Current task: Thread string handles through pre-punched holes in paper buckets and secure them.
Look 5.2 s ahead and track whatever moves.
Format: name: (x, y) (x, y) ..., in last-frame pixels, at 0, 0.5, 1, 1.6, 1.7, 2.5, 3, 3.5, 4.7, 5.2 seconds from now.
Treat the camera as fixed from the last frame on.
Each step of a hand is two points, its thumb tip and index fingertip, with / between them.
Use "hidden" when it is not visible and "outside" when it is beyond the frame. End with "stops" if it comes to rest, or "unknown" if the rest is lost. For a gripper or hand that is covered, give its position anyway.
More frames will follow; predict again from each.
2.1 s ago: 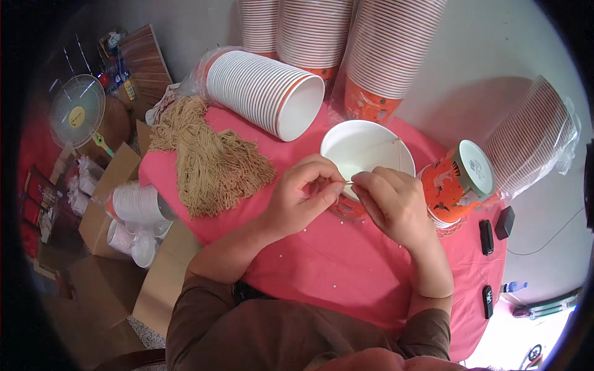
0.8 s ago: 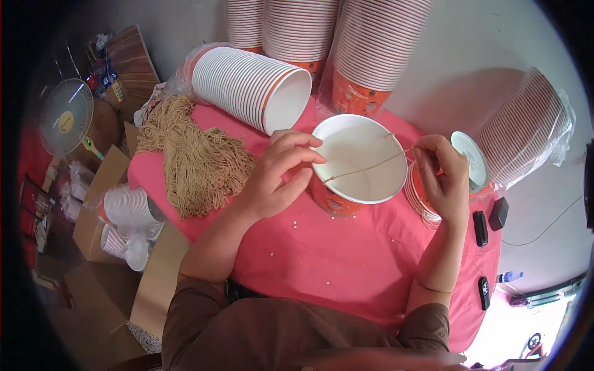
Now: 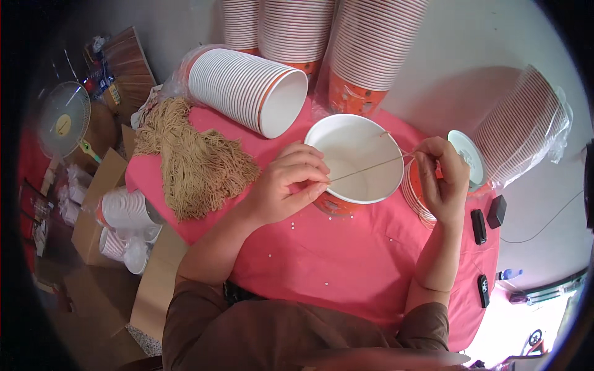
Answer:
orange paper bucket: (352, 165) (345, 162) (345, 183) (496, 139) (490, 144) (456, 166) (447, 169) stops
tan string handle: (381, 163) (380, 160) (360, 173) hidden hidden hidden hidden hidden hidden hidden
left hand: (325, 188)/(324, 183) (311, 174)/(306, 161) (296, 142)/(303, 144) (306, 159)/(314, 159) (308, 161)/(315, 160) (308, 164)/(314, 165) (309, 165)/(314, 166) (310, 168)/(316, 168) (265, 122)/(258, 117) (268, 129)/(263, 123)
right hand: (417, 152)/(421, 151) (414, 156)/(418, 153) (386, 229)/(391, 195) (543, 140)/(527, 141) (536, 140)/(518, 146) (498, 155)/(483, 181) (498, 158)/(481, 185) (491, 165)/(478, 191) (368, 178)/(382, 173) (263, 119)/(269, 124)

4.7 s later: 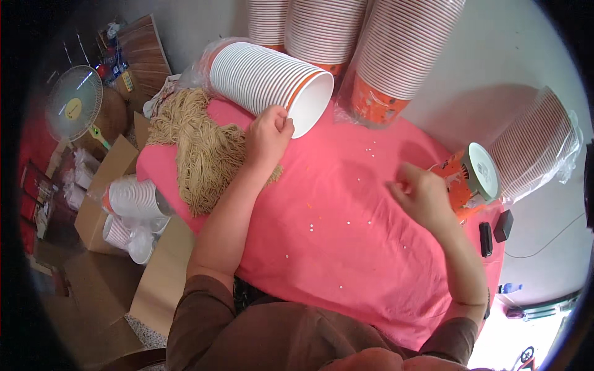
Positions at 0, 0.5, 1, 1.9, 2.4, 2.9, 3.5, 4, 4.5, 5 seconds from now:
orange paper bucket: (307, 103) (312, 99) (340, 120) (383, 170) stops
left hand: (289, 121)/(283, 116) (291, 129)/(287, 122) (285, 124)/(282, 120) (249, 141)/(251, 136) (252, 159)/(250, 154) (254, 159)/(256, 154) (249, 162)/(249, 157) (235, 154)/(236, 149) (260, 163)/(258, 159) (374, 269)/(376, 266)
right hand: (390, 186)/(403, 182) (287, 118)/(292, 123) (355, 150)/(364, 149) (358, 207)/(371, 197) (357, 207)/(370, 196) (356, 207)/(369, 196) (357, 207)/(369, 196) (359, 207)/(370, 197) (356, 206)/(371, 197) (369, 211)/(380, 192)

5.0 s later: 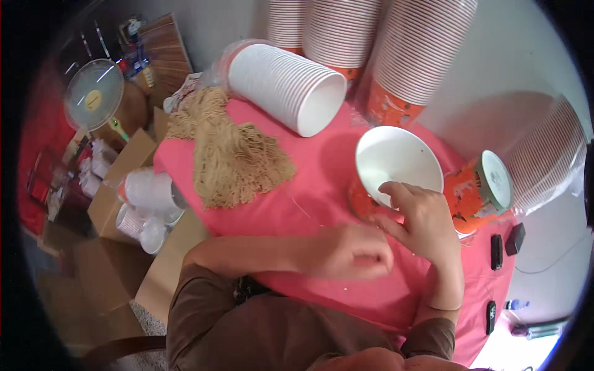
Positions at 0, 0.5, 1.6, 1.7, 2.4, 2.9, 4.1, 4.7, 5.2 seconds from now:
tan string handle: (306, 213) (348, 202) (380, 187) (385, 185) (421, 208) (409, 228) (400, 206) (390, 200) (391, 198)
left hand: (378, 273)/(380, 270) (353, 208)/(351, 203) (359, 204)/(354, 192) (356, 204)/(352, 191) (338, 197)/(355, 193) (343, 196)/(348, 196) (362, 178)/(367, 173) (368, 168)/(372, 175) (367, 176)/(372, 172)
right hand: (378, 214)/(391, 195) (384, 222)/(387, 206) (409, 186)/(408, 179) (420, 181)/(418, 174) (566, 228)/(560, 228) (403, 226)/(407, 215) (400, 191)/(398, 189) (391, 183)/(393, 167) (402, 176)/(410, 172)

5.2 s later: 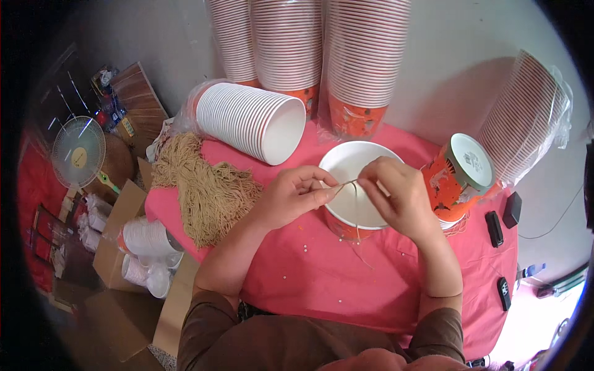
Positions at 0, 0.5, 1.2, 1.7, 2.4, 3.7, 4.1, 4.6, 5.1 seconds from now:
tan string handle: (356, 209) (351, 215) (348, 215) (344, 217) (348, 220) (351, 220) (351, 220) (355, 218) (361, 208)
right hand: (361, 185)/(368, 180) (350, 195)/(355, 193) (347, 196)/(351, 193) (346, 193)/(351, 203) (346, 194)/(355, 203) (347, 198)/(346, 190) (345, 197)/(345, 188) (351, 191)/(351, 183) (363, 182)/(366, 179)

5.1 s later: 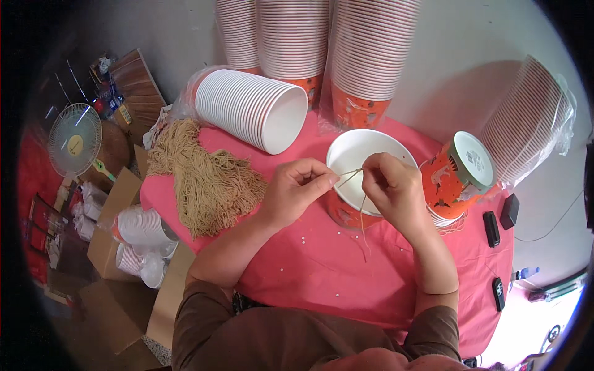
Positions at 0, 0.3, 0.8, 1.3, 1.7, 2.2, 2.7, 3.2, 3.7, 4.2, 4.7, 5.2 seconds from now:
orange paper bucket: (369, 178) (369, 178) (369, 178) (369, 178) (369, 178) (369, 178) (368, 176) (351, 165) (344, 167) stops
tan string handle: (363, 200) (367, 198) (347, 184) (340, 192) (367, 173) (389, 163) (389, 162) (377, 157) (366, 161) (388, 152) (359, 166) (344, 165)
left hand: (332, 177)/(337, 177) (333, 186)/(337, 184) (340, 190)/(341, 179) (332, 193)/(329, 187) (331, 191)/(330, 185) (329, 196)/(326, 190) (346, 210)/(345, 193) (334, 193)/(334, 179) (326, 184)/(330, 172) (332, 188)/(340, 187) (334, 192)/(343, 191) (343, 203)/(345, 212)
right hand: (366, 174)/(370, 171) (370, 170)/(374, 166) (352, 199)/(356, 186) (351, 201)/(349, 188) (387, 184)/(384, 165) (424, 153)/(429, 146) (424, 162)/(425, 154) (399, 180)/(394, 166) (383, 176)/(376, 168) (424, 144)/(421, 138) (393, 168)/(393, 147) (356, 207)/(350, 195)

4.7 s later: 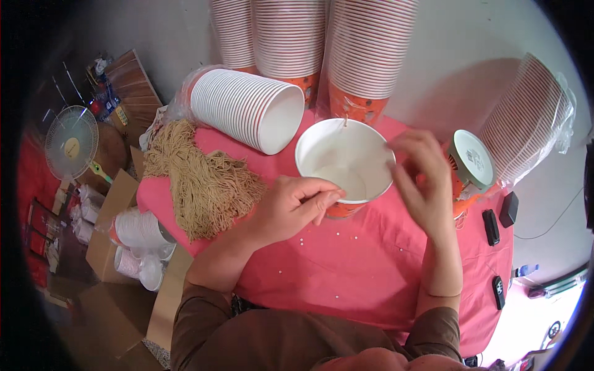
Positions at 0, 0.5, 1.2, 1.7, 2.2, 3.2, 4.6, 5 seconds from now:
orange paper bucket: (344, 168) (344, 168) (350, 165) (385, 161) (384, 161) (369, 172) stops
tan string handle: (357, 167) (342, 166) (337, 167) (409, 158) (400, 156) (376, 159) (377, 157) (359, 160)
left hand: (332, 193)/(341, 192) (341, 205)/(344, 214) (329, 201)/(332, 192) (330, 206)/(340, 196) (331, 205)/(340, 194) (333, 204)/(323, 197) (335, 188)/(343, 189) (330, 186)/(334, 181)
right hand: (392, 169)/(392, 147) (355, 209)/(348, 197) (365, 191)/(363, 186) (370, 201)/(370, 195) (360, 205)/(363, 200) (349, 206)/(350, 194) (355, 192)/(353, 187) (365, 192)/(360, 183)

